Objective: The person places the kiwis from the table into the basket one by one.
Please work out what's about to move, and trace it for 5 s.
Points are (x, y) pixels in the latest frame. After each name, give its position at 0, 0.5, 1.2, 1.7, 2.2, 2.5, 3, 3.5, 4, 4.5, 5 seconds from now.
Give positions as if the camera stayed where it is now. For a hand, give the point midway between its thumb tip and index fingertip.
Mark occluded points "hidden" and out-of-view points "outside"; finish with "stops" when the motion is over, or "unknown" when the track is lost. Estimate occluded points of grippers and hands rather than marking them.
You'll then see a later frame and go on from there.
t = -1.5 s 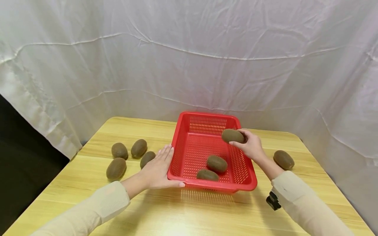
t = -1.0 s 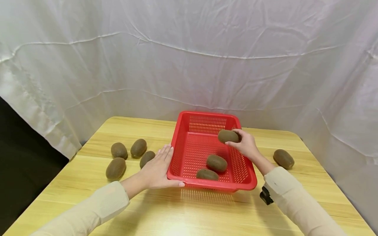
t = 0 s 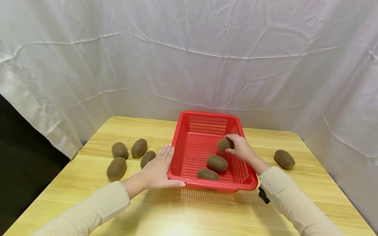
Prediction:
right hand: (227, 143) (228, 142) (244, 136) (255, 138) (263, 140) (267, 142) (272, 144) (278, 146) (282, 151) (287, 156) (288, 160)

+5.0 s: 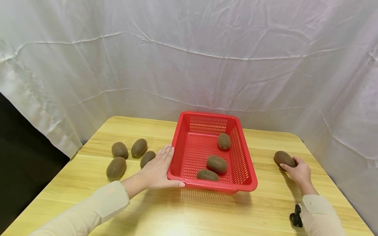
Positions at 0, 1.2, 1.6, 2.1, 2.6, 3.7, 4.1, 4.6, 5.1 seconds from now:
brown kiwi: (284, 160) (277, 157) (275, 157) (272, 152) (270, 148) (260, 139) (256, 137) (250, 135) (241, 134)
right hand: (288, 161) (280, 158) (278, 158) (275, 154) (273, 149) (264, 140) (260, 138) (252, 136) (244, 135)

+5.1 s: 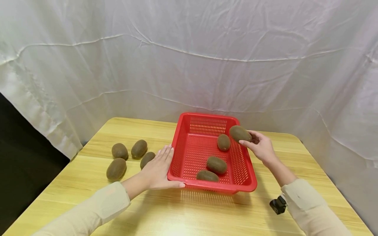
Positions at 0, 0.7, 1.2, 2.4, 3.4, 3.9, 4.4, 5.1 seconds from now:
brown kiwi: (240, 134) (228, 140) (225, 143) (222, 155) stops
right hand: (244, 136) (231, 141) (227, 144) (227, 149) (230, 159) (233, 162) (235, 164) (236, 165)

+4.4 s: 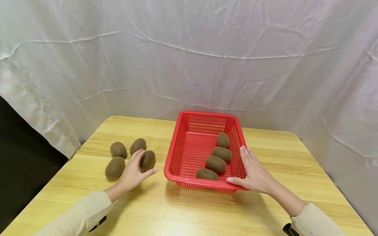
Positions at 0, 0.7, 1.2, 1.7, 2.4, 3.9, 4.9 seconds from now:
brown kiwi: (147, 161) (147, 161) (147, 160) (147, 160) (147, 160) (151, 158) (152, 147)
left hand: (152, 159) (147, 161) (147, 162) (147, 162) (147, 161) (150, 158) (149, 147)

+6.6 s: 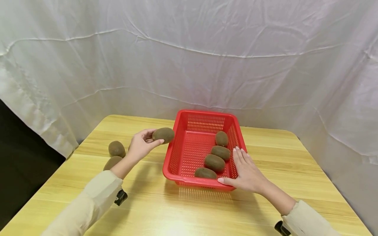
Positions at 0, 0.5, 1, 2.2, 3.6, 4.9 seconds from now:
brown kiwi: (163, 136) (169, 135) (175, 137) (195, 149) (185, 168) (183, 166)
left hand: (162, 135) (167, 135) (174, 138) (195, 150) (198, 157) (178, 141)

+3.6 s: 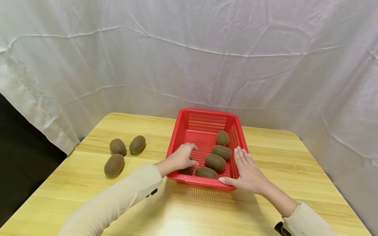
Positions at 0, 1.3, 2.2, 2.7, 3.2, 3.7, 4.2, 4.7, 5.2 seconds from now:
left hand: (199, 157) (179, 140) (162, 137) (157, 138) (152, 138) (147, 138) (142, 141) (139, 142) (138, 143)

